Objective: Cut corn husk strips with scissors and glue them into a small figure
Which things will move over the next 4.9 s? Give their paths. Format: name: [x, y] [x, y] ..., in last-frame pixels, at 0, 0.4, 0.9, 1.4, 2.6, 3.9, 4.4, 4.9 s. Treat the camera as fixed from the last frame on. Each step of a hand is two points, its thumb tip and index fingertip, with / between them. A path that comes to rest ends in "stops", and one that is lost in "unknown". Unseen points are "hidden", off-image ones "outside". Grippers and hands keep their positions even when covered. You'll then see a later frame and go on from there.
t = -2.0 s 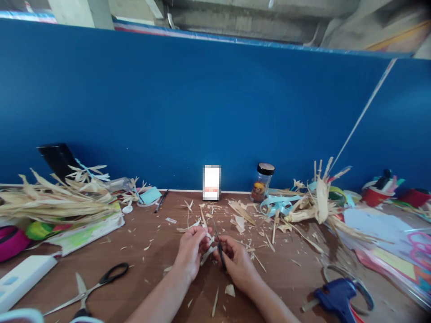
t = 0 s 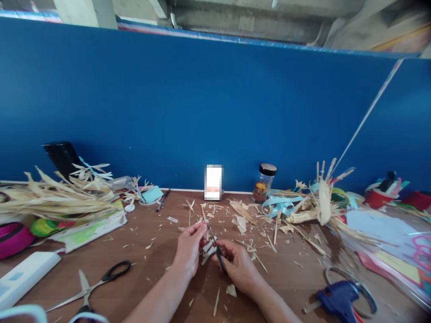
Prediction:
small black-handled scissors: [217, 246] [217, 247] [217, 247] [219, 247] [221, 244] [226, 242] [224, 242] [221, 246]
small corn husk piece: [205, 225] [206, 225] [206, 226] [207, 227] [206, 224] [214, 231] [212, 232] [209, 230]
left hand: [208, 224]/[207, 224] [208, 224]/[208, 227] [208, 224]/[208, 228] [209, 225]/[207, 226] [209, 227]/[207, 221] [217, 231]/[216, 230] [213, 229]/[211, 227] [212, 227]/[211, 224]
right hand: [214, 257]/[209, 247] [214, 257]/[210, 246] [213, 257]/[210, 248] [215, 255]/[211, 245] [217, 250]/[215, 242] [220, 246]/[219, 236] [219, 248]/[218, 237] [217, 252]/[214, 242]

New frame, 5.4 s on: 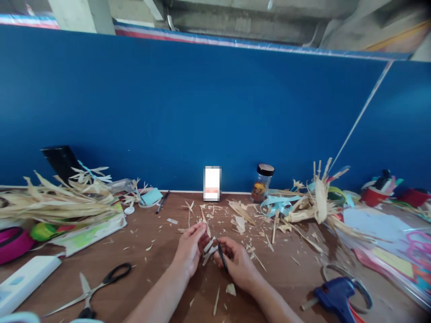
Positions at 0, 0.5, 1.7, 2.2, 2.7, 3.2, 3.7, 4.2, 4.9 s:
small corn husk piece: [206, 225] [205, 225] [205, 224] [205, 225] [205, 224] [205, 224] [205, 225] [208, 229] [210, 234]

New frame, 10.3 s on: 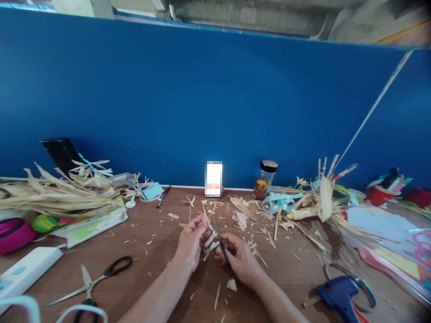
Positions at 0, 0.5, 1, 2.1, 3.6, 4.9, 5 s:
small corn husk piece: [207, 220] [207, 221] [208, 224] [209, 229] [209, 229] [206, 223] [207, 223]
left hand: [208, 223]/[206, 215] [209, 221]/[207, 219] [209, 221]/[208, 222] stops

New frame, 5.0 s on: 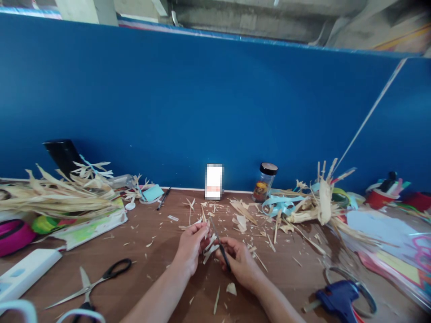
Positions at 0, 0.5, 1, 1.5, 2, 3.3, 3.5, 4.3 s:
small black-handled scissors: [221, 245] [227, 242] [233, 235] [232, 236] [219, 247] stops
small corn husk piece: [207, 225] [215, 235] [217, 238] [220, 233] [202, 221] [205, 223] stops
left hand: [212, 227]/[209, 227] [216, 231]/[215, 228] [222, 239]/[221, 230] [224, 236]/[221, 237] [206, 223]/[203, 223] stops
right hand: [217, 252]/[212, 245] [219, 248]/[220, 235] [224, 242]/[229, 229] [224, 241]/[228, 230] [216, 255]/[213, 248] stops

